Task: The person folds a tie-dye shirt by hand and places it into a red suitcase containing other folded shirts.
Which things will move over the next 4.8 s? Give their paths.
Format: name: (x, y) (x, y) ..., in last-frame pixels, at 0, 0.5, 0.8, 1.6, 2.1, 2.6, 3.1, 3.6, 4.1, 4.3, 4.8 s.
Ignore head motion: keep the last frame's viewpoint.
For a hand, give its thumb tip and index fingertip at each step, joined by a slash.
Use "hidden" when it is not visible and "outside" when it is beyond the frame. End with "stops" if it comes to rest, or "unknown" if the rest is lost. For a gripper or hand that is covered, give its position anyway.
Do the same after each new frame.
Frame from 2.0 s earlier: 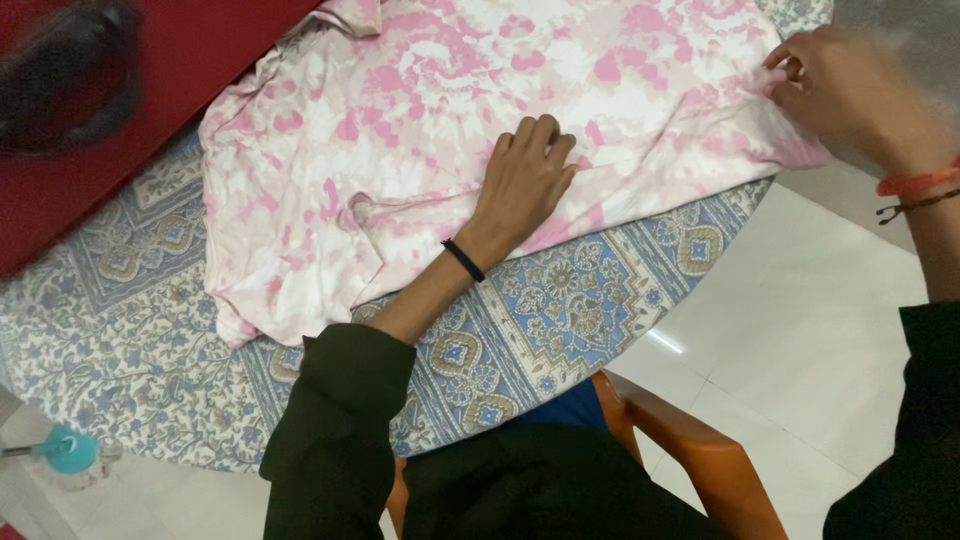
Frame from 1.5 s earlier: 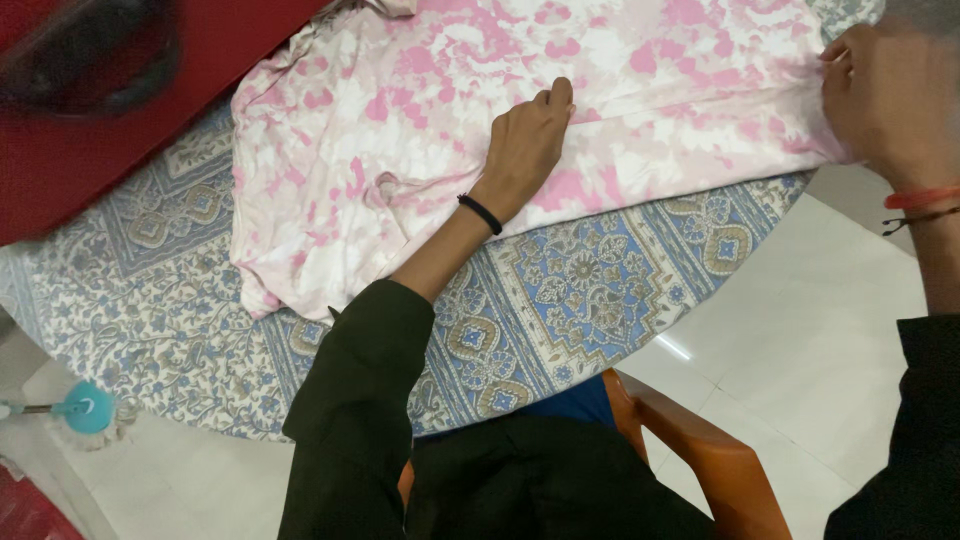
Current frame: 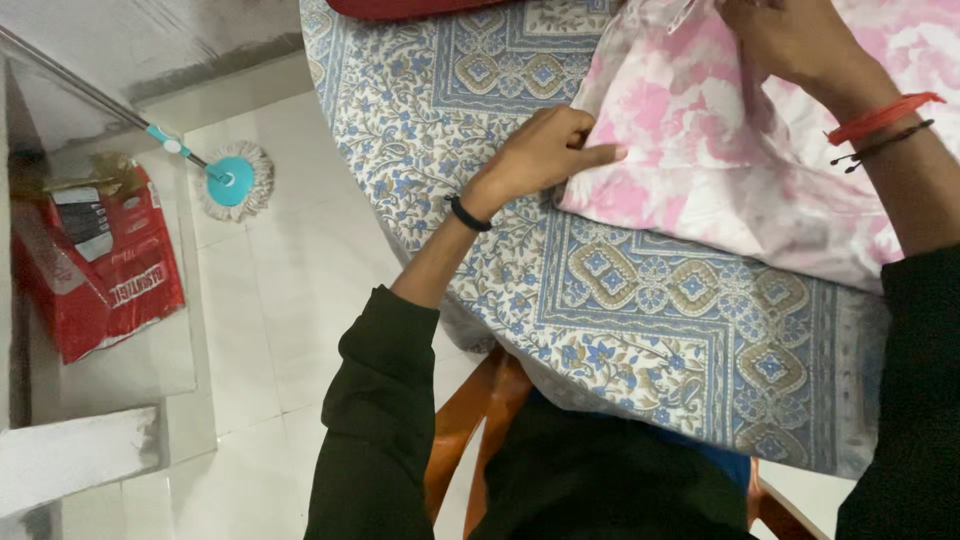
pink and white tie-dye shirt: (825, 143) (793, 127) (824, 137) (897, 175) (954, 180) (946, 146) (887, 140) (917, 126) (876, 148) (885, 154) (930, 151)
left hand: (613, 156)/(567, 162) (582, 131)/(584, 82) (597, 111)/(601, 69) (716, 120)/(721, 75) (724, 110)/(713, 57) (722, 112)/(713, 56) (711, 101)/(708, 53) (715, 65)/(725, 39) (708, 25)/(718, 37) outside (685, 90)/(655, 61)
right hand: outside/(732, 21) (740, 3)/(745, 10) (726, 39)/(742, 10) (830, 74)/(830, 80) (803, 118)/(822, 120) (808, 70)/(846, 35) outside (791, 78)/(805, 69) outside outside (738, 186)/(753, 153)

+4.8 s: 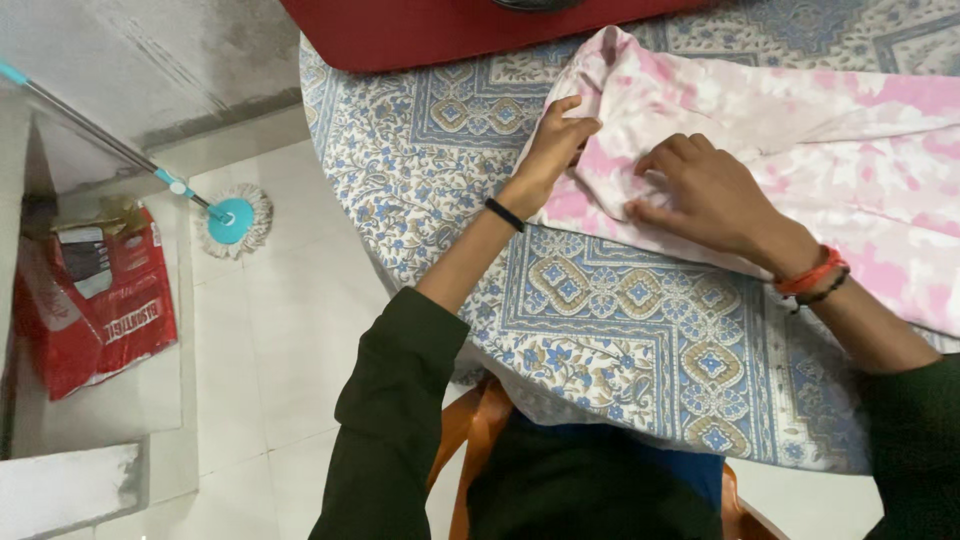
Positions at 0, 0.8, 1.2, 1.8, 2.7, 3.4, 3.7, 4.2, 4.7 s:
pink and white tie-dye shirt: (787, 165) (827, 185) (853, 198) (815, 218) (822, 221) (850, 229) (818, 220) (834, 213) (773, 195)
left hand: (600, 122)/(579, 100) (591, 180)/(580, 104) (794, 184)/(814, 159) (857, 111)/(858, 104) (804, 143)/(869, 114) (755, 172)/(794, 163) (746, 187)/(811, 146) (596, 133)/(560, 148) (566, 107)/(560, 103)
right hand: (635, 196)/(647, 169) (666, 192)/(667, 181) (919, 189)/(940, 181) outside outside outside outside (714, 252)/(720, 216) (649, 213)/(657, 201)

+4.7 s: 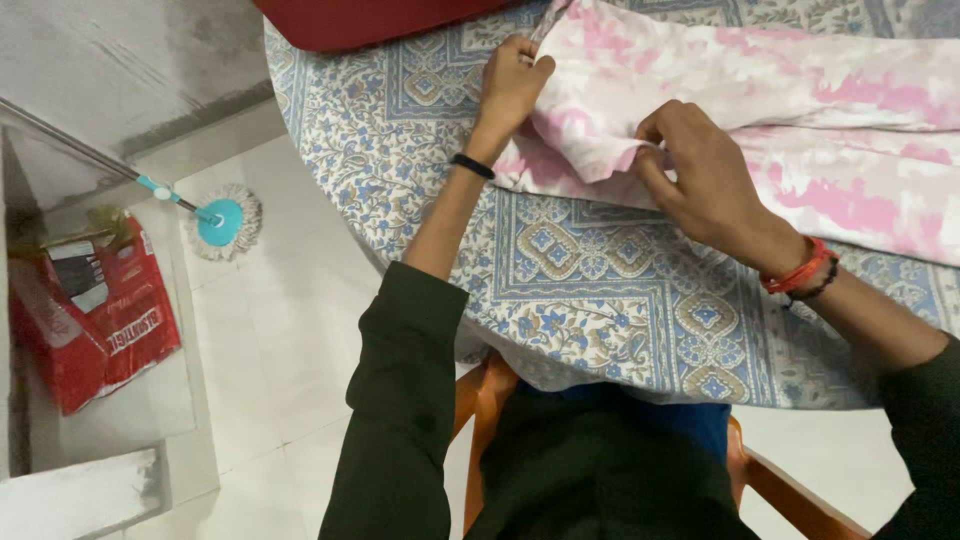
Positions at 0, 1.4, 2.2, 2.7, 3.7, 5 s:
pink and white tie-dye shirt: (765, 127) (704, 113) (736, 119) (733, 121) (783, 148) (742, 140)
left hand: (548, 65)/(542, 62) (538, 120)/(521, 92) (617, 160)/(621, 109) (615, 165)/(623, 110) outside (869, 65)/(947, 68)
right hand: (642, 160)/(649, 147) (616, 82)/(611, 74) (644, 149)/(661, 148) (679, 157)/(683, 141) outside outside

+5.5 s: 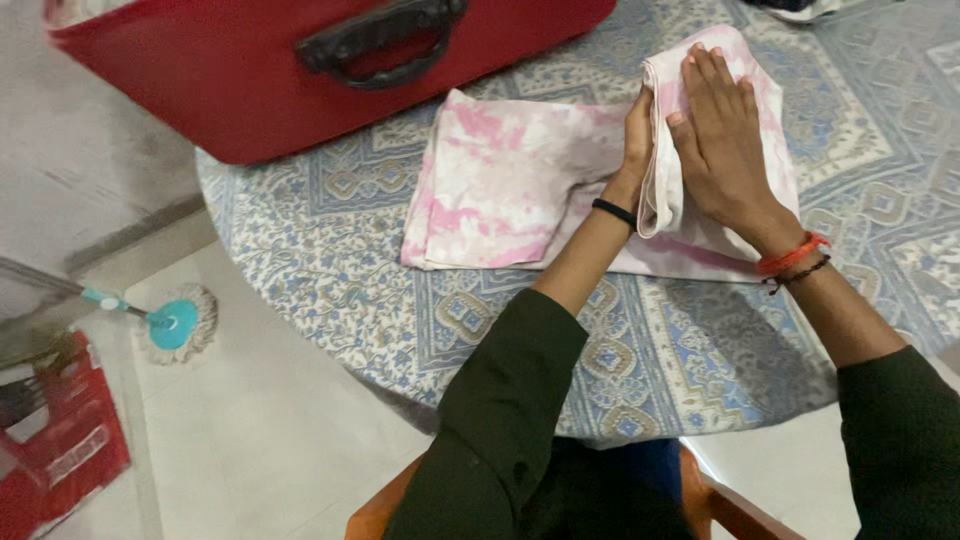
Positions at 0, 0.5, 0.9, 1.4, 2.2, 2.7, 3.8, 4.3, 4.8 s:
pink and white tie-dye shirt: (607, 180) (576, 176) (582, 176) (557, 176) (555, 183) (558, 185) (565, 186) (562, 182) (563, 178)
left hand: (649, 76)/(697, 65) (447, 98)/(478, 86) (449, 114)/(475, 106) (463, 207)/(404, 152) (442, 232)/(418, 181) (413, 223)/(408, 184) (627, 171)/(613, 127) (639, 179)/(626, 136) (647, 167)/(638, 125)
right hand: (676, 115)/(687, 59) (468, 149)/(476, 101) (459, 165)/(469, 123) (494, 182)/(502, 133) (509, 243)/(503, 218) (514, 272)/(506, 224) (666, 172)/(698, 153) (666, 163)/(684, 122) (689, 152)/(682, 97)

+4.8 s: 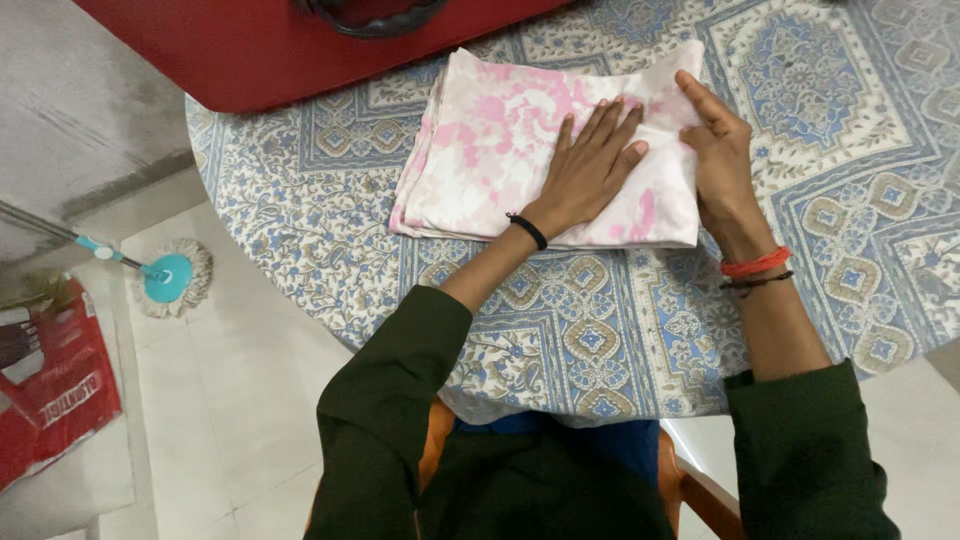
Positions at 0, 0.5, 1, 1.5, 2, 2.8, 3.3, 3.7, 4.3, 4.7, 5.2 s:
pink and white tie-dye shirt: (555, 154) (660, 153) (684, 167) (637, 171) (635, 167) (625, 167) (624, 180) (623, 183) stops
left hand: (641, 149)/(637, 105) (756, 123)/(745, 77) (712, 100)/(737, 66) (612, 112)/(662, 95) (536, 95)/(578, 73) (534, 87)/(545, 62) (616, 140)/(604, 97) (602, 138)/(585, 93) (600, 160)/(609, 128) (612, 185)/(612, 142) (614, 194)/(614, 145)
right hand: (685, 135)/(683, 76) (814, 91)/(829, 31) (802, 88)/(811, 21) (646, 147)/(656, 101) (594, 151)/(602, 111) (582, 166)/(590, 125) (635, 132)/(653, 96) (638, 138)/(671, 96) (636, 138)/(666, 96) (628, 177)/(628, 129) (623, 187)/(632, 140)

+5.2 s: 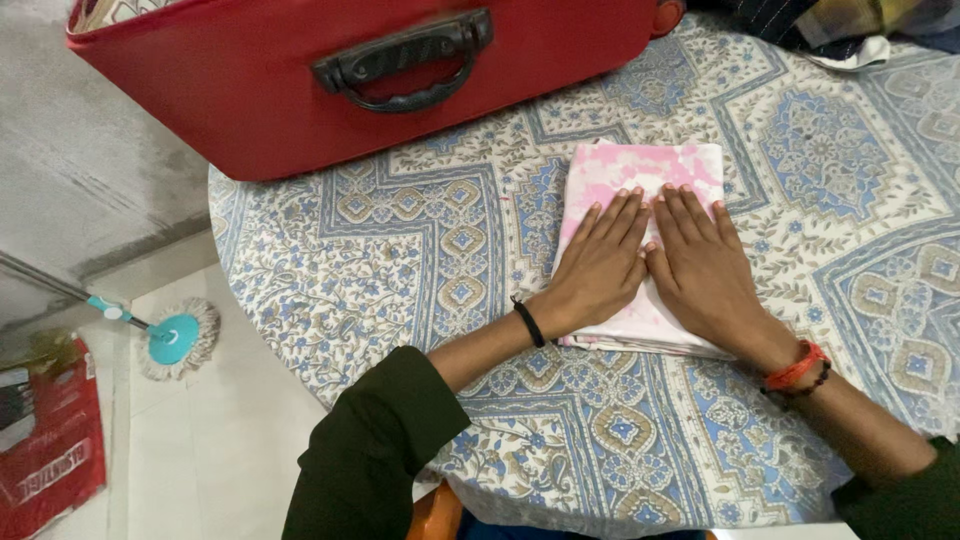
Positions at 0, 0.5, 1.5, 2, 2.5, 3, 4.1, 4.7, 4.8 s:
left hand: (643, 254)/(641, 203) (654, 265)/(619, 199) (618, 214)/(590, 157) (640, 170)/(637, 125) (631, 166)/(625, 129) (629, 164)/(623, 118) (632, 183)/(616, 140) (625, 179)/(606, 137) (610, 173)/(596, 141)
right hand: (655, 248)/(662, 199) (688, 240)/(730, 183) (689, 232)/(720, 181) (654, 179)/(662, 133) (660, 157)/(680, 123) (676, 156)/(692, 121) (651, 177)/(692, 137) (659, 181)/(704, 148) (671, 181)/(714, 158)

